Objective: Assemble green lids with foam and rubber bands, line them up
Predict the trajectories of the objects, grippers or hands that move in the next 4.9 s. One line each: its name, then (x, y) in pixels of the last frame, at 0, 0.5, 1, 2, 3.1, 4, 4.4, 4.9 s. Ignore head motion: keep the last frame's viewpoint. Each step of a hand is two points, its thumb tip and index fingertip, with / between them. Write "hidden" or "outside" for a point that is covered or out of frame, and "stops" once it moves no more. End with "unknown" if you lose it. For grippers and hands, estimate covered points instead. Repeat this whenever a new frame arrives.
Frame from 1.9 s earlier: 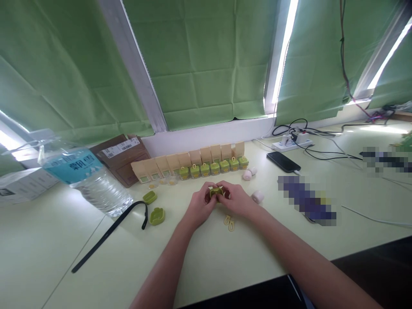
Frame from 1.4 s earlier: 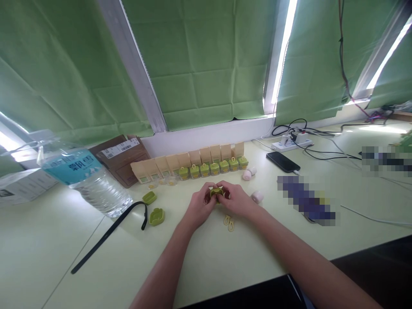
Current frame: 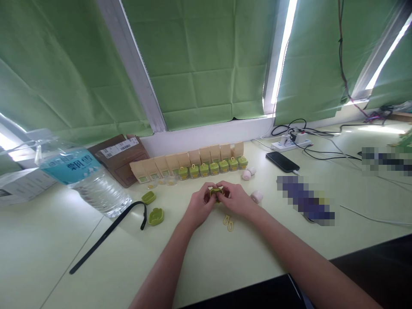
pink foam piece: (246, 175) (246, 175) (246, 175) (237, 181) (222, 183) (218, 185) (218, 187) (216, 189)
left hand: (214, 196)/(217, 190) (214, 195)/(216, 191) (219, 201)/(219, 186) (216, 196)/(216, 184) (217, 194)/(214, 182) (215, 193)/(211, 182) (217, 195)/(214, 182) (217, 196)/(215, 184)
right hand: (218, 195)/(214, 193) (218, 194)/(215, 193) (222, 188)/(218, 181) (243, 175)/(238, 175) (221, 186)/(222, 179) (221, 187)/(222, 184) (220, 189)/(219, 184) (217, 191)/(214, 186)

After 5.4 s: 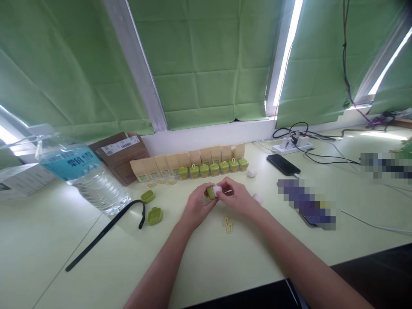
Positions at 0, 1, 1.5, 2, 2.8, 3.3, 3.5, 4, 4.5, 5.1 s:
green plastic lid: (210, 192) hidden hidden hidden (214, 188) (212, 187) (213, 189) (211, 193) (215, 199) (215, 197)
left hand: (217, 198)/(216, 187) (212, 188)/(215, 185) (213, 192)/(215, 189) (215, 193)/(216, 190) (211, 185)/(213, 183) (218, 192)/(216, 180) (219, 195)/(216, 182) (217, 197)/(216, 186) (215, 194)/(215, 188) (215, 189)/(214, 188)

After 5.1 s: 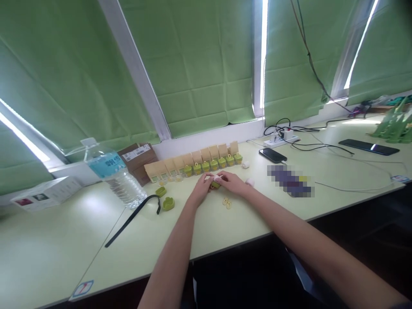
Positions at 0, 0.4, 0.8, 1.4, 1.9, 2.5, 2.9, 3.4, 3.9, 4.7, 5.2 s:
green plastic lid: (214, 185) (217, 184) (216, 180) (215, 184) (215, 181) (215, 178) (220, 178) stops
left hand: (214, 177)/(214, 178) (214, 178)/(214, 176) (220, 183)/(220, 178) (213, 176)/(213, 176) (223, 186)/(216, 174) (219, 185)/(217, 173) (221, 180)/(219, 175) (218, 178)/(218, 177) (218, 179)/(219, 178) (217, 178)/(218, 178) (215, 175)/(216, 175)

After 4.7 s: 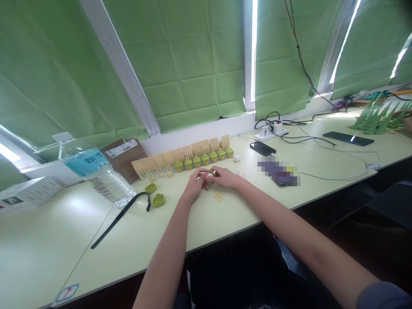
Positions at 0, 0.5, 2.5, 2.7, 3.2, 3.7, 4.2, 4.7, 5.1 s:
pink foam piece: (209, 178) (206, 178) (212, 179) (213, 178) (215, 172) (209, 173) hidden hidden hidden
small clear plastic container: (171, 173) (171, 173) (175, 176) (185, 175) (206, 178) stops
left hand: (208, 172)/(209, 173) (206, 169)/(207, 170) (180, 175)/(179, 177) (189, 173)/(187, 176) (211, 180)/(210, 179) (214, 182)/(207, 168) stops
right hand: (207, 178)/(209, 175) (208, 176)/(210, 174) (207, 184)/(210, 176) (207, 184)/(209, 176) (211, 170)/(211, 163) (207, 172)/(207, 163) (210, 171)/(205, 168) (207, 176)/(206, 168) (207, 176)/(206, 169)

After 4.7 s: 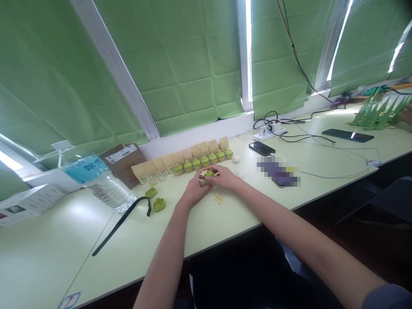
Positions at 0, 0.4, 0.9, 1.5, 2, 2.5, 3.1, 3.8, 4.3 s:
green plastic lid: (209, 173) (208, 175) (210, 179) (210, 181) (208, 179) (173, 175) (168, 173) stops
small clear plastic container: (203, 181) (203, 182) (203, 181) (205, 179) (203, 180) (173, 180) (170, 178) stops
left hand: (212, 184)/(208, 170) (213, 185)/(207, 171) (213, 185)/(208, 171) (208, 177)/(209, 175) (211, 183)/(207, 176) (175, 182)/(171, 179) (175, 182)/(168, 177) (179, 181)/(180, 175) (178, 186)/(177, 179)
right hand: (207, 178)/(205, 171) (206, 178)/(205, 171) (210, 169)/(208, 171) (212, 174)/(207, 172) (213, 172)/(208, 171) (211, 173)/(208, 173) (211, 177)/(208, 177) (209, 192)/(209, 189) (214, 201)/(215, 198)

